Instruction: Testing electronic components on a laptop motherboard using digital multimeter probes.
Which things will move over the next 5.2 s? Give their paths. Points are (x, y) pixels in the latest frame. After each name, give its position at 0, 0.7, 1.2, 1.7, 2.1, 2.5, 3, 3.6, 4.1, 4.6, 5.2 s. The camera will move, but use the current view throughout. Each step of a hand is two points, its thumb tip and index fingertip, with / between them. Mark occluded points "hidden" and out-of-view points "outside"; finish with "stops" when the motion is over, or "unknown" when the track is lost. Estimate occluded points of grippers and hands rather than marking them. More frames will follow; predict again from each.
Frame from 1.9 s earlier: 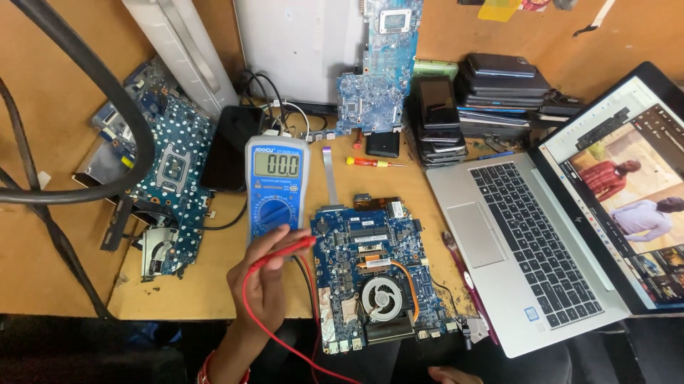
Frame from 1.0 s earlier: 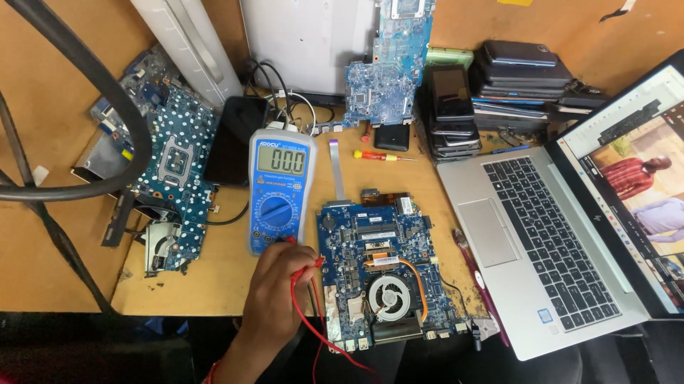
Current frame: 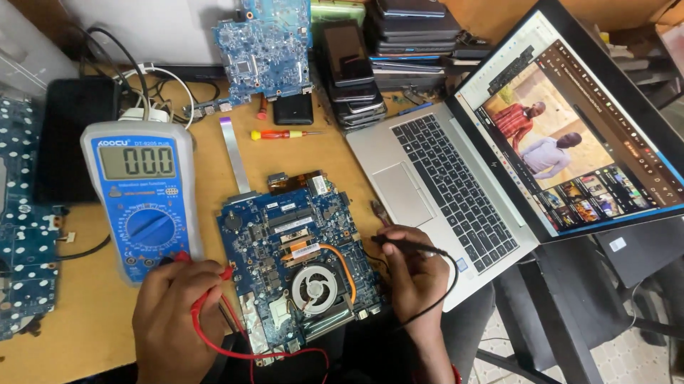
red multimeter probe: (216, 284) (216, 281) (216, 280) (217, 283) (217, 284) (217, 282) (219, 283) (217, 281) (217, 284) (217, 283) (197, 280)
black multimeter probe: (398, 243) (386, 227) (386, 224) (380, 229) (381, 230) (381, 229) (385, 232) (385, 229) (384, 229) (384, 229) (447, 269)
left hand: (215, 281)/(217, 281) (219, 278)/(218, 277) (218, 278)/(219, 277) (221, 280)/(226, 281) (223, 282)/(223, 281) (221, 283)/(224, 280) (220, 281)/(224, 278) (220, 281)/(220, 278) (220, 280)/(224, 278) (220, 282)/(223, 281) (200, 301)/(193, 282)
right hand: (390, 244)/(387, 236) (377, 228)/(374, 223) (374, 227)/(369, 223) (372, 230)/(369, 227) (372, 231)/(368, 229) (372, 232)/(369, 229) (374, 231)/(369, 231) (374, 228)/(371, 225) (373, 230)/(370, 227) (374, 231)/(371, 227) (440, 282)/(447, 270)

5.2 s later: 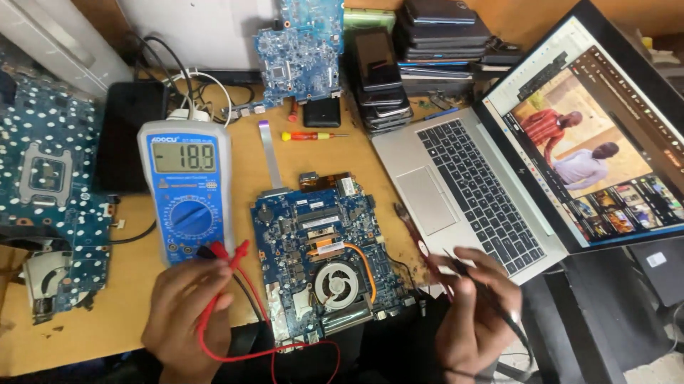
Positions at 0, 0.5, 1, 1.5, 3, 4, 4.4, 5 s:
blue laptop motherboard with fan and ribbon cable: (326, 263) (326, 262) (321, 263) (330, 275) (417, 252) (335, 266) (348, 264) (349, 267)
red multimeter probe: (228, 270) (243, 293) (233, 293) (247, 300) (459, 306) (198, 290) (244, 300) (242, 296)
black multimeter probe: (468, 273) (400, 345) (408, 345) (418, 365) hidden (394, 363) (398, 356) hidden
left hand: (230, 290)/(224, 272) (258, 337)/(274, 310) (259, 317)/(249, 326) (273, 342)/(272, 321) (459, 375)/(483, 353) (204, 333)/(189, 272) (250, 315)/(251, 283) (258, 286)/(257, 279)
right hand: (461, 285)/(468, 274) (381, 327)/(370, 314) (382, 311)/(373, 315) (394, 327)/(383, 331) (419, 348)/(427, 332) (358, 332)/(363, 338) (361, 325)/(374, 329) (404, 332)/(391, 318)

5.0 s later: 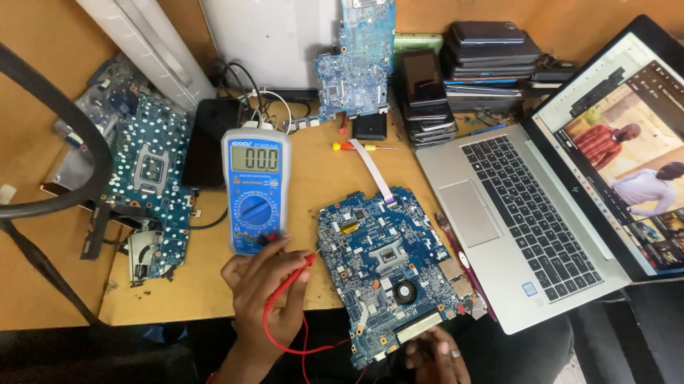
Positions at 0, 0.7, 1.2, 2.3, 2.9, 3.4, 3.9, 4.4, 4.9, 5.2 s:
red multimeter probe: (293, 277) (304, 249) (305, 251) (301, 256) stops
left hand: (307, 270)/(306, 265) (310, 242)/(313, 241) (310, 242)/(312, 243) stops
right hand: (440, 342)/(427, 328) (475, 355)/(450, 352) (488, 367)/(460, 361) (343, 286)/(344, 281) stops

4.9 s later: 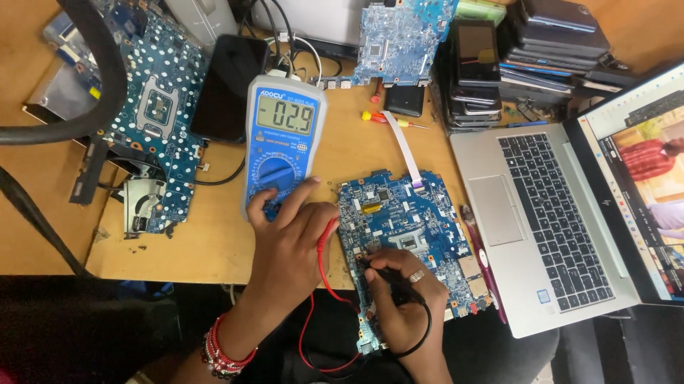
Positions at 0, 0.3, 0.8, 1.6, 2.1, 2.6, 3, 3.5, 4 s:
black multimeter probe: (389, 275) (388, 276) (388, 278) (389, 274) (391, 271) (388, 270) (388, 271) (388, 272) (397, 260)
right hand: (370, 268)/(371, 266) (367, 269)/(370, 267) (367, 270)/(369, 268) (369, 268)/(369, 265) (372, 266)/(372, 262) (368, 264)/(369, 261) (367, 265)/(370, 261) (368, 266)/(370, 263) (381, 257)/(384, 253)

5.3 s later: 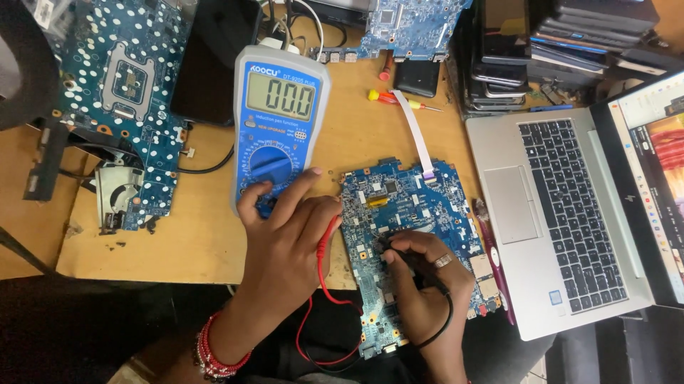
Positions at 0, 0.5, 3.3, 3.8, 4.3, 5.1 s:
red multimeter probe: (328, 234) (328, 234) (337, 223) stops
black multimeter probe: (409, 261) (410, 261) hidden outside (465, 359) (490, 361)

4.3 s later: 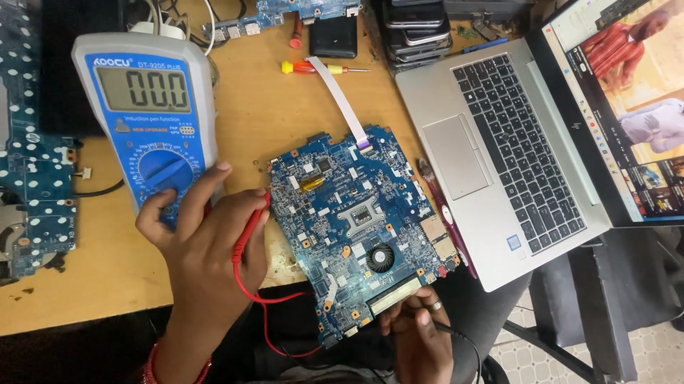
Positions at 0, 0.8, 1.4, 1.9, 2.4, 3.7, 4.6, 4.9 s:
black multimeter probe: (431, 321) (447, 321) (435, 343) (437, 341) (436, 342) (432, 338) (426, 324) (428, 328)
left hand: (254, 206)/(264, 210) (254, 200)/(263, 204) (253, 200)/(264, 204) (254, 203)/(263, 207) (252, 203)/(263, 208) (260, 203)/(268, 204) (270, 202)/(271, 204) (268, 204)/(272, 204)
right hand: (421, 311)/(410, 294) (435, 313)/(449, 314) (419, 325)/(426, 324) (417, 323)/(428, 320) (417, 326)/(428, 320) (420, 320)/(424, 317) stops

